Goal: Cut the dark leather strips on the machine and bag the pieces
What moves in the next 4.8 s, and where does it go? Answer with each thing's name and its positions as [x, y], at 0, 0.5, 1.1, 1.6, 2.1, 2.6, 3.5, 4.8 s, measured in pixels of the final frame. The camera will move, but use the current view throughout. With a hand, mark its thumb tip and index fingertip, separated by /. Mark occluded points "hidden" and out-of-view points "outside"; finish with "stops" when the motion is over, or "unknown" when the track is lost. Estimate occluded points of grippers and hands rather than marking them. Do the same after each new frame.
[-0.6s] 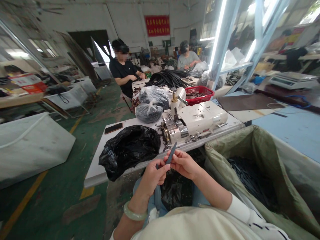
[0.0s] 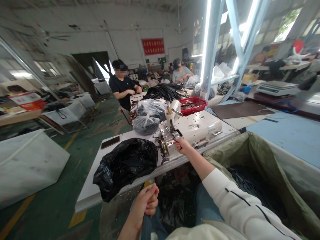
small bunch of dark leather strips: [147, 217] [142, 218] [144, 221] [140, 224] [150, 197] [162, 180] [158, 185] [147, 183]
dark leather strip: [174, 139] [180, 134] [177, 138] [173, 137] hidden hidden hidden hidden
left hand: [155, 184]/[156, 192] [150, 187]/[151, 195] [154, 189]/[153, 198] [149, 191]/[149, 200] [143, 165]/[154, 173] [153, 165]/[162, 160] [164, 178]/[166, 180] [156, 183]/[157, 184]
right hand: [176, 138]/[174, 141] [183, 138]/[181, 141] [178, 144]/[178, 147] [174, 135]/[172, 136] [243, 153]/[241, 155] [163, 190]/[166, 198] [176, 172]/[174, 171] unknown

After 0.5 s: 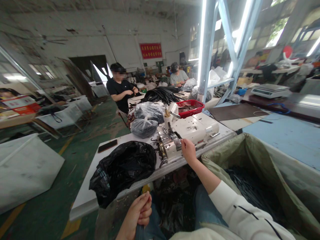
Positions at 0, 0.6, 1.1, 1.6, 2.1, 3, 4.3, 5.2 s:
small bunch of dark leather strips: [141, 223] [143, 226] [139, 229] [149, 201] [161, 183] [157, 189] [145, 186] [145, 186]
dark leather strip: [178, 136] [175, 141] [172, 139] hidden hidden hidden hidden hidden
left hand: [149, 191]/[149, 199] [153, 193]/[152, 202] [147, 195]/[148, 204] [141, 168]/[153, 176] [151, 168]/[161, 163] [162, 181]/[164, 183] [154, 186]/[155, 187] [159, 185]/[160, 189]
right hand: [181, 140]/[179, 143] [177, 146]/[177, 149] [172, 137]/[171, 139] [239, 154]/[238, 155] [161, 193]/[165, 201] [174, 174]/[173, 174] unknown

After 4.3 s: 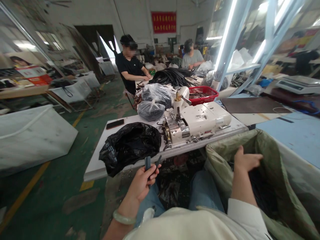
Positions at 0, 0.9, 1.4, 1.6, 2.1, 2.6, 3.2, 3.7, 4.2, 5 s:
small bunch of dark leather strips: [149, 166] [149, 166] [148, 175] [148, 171] [158, 165] [150, 166] [141, 162] [139, 175] [155, 164] [160, 164]
dark leather strip: hidden [167, 158] [177, 128] [184, 122] hidden hidden hidden hidden hidden hidden
dark leather strip: hidden hidden hidden hidden hidden [167, 160] [174, 133] [185, 123] hidden hidden
left hand: [158, 167]/[158, 168] [163, 167]/[163, 171] [152, 165]/[156, 167] [153, 168]/[155, 171] [166, 162]/[167, 163] [162, 165]/[162, 169] [151, 158]/[154, 160] [140, 163]/[146, 165] [139, 150]/[162, 153] [157, 161]/[156, 166]

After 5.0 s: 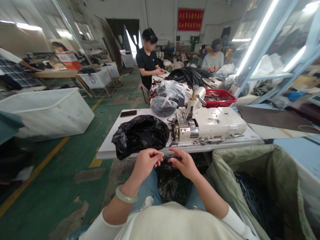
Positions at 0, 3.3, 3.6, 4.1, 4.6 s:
large bunch of dark leather strips: hidden [143, 132] [148, 136] [148, 139] [152, 147]
left hand: [165, 152]/[163, 157] [146, 132]/[145, 133] [151, 138]/[151, 136] [154, 133]/[151, 137] [160, 144]/[161, 146]

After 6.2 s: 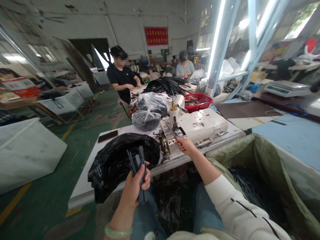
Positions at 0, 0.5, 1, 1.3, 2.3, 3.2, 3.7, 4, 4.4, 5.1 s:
large bunch of dark leather strips: [138, 171] [140, 172] [154, 172] [163, 173] [159, 180] [159, 176] [143, 176] [145, 178] [159, 175] [144, 179]
dark leather strip: [176, 139] [188, 139] [231, 157] hidden hidden hidden hidden hidden hidden hidden
dark leather strip: hidden hidden hidden hidden [176, 172] [173, 166] [177, 138] [189, 137] hidden hidden
left hand: [145, 165]/[148, 164] [150, 167]/[150, 169] [164, 171]/[163, 173] [175, 172]/[173, 175] [172, 183]/[168, 186] [171, 178]/[168, 183] [153, 172]/[153, 177] [155, 173]/[155, 177] [171, 174]/[170, 179] [154, 173]/[158, 175]
right hand: [175, 137]/[178, 142] [186, 135]/[185, 136] [238, 156]/[232, 153] [209, 170]/[206, 168] [184, 157]/[182, 158] [177, 158]/[176, 161] [176, 137]/[178, 141] [192, 135]/[191, 139] [209, 151]/[206, 150] [177, 161]/[174, 163]

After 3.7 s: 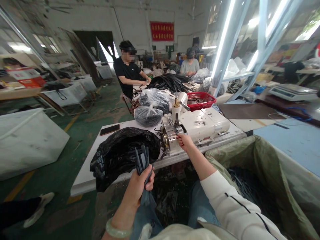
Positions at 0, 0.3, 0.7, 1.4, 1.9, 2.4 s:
large bunch of dark leather strips: [144, 168] [146, 170] [159, 169] [145, 171] [142, 170] [140, 169]
dark leather strip: [178, 135] [190, 134] hidden hidden hidden hidden
dark leather strip: hidden hidden hidden [167, 164] [163, 168] [169, 171]
left hand: [154, 165]/[153, 170] [155, 166]/[155, 170] [171, 168]/[169, 172] [155, 165]/[158, 168] [156, 167]/[153, 173] [154, 170]/[155, 165]
right hand: [177, 134]/[179, 137] [193, 133]/[191, 137] [209, 148]/[206, 148] [178, 156]/[174, 158] [176, 170]/[174, 166] [173, 183]/[174, 169]

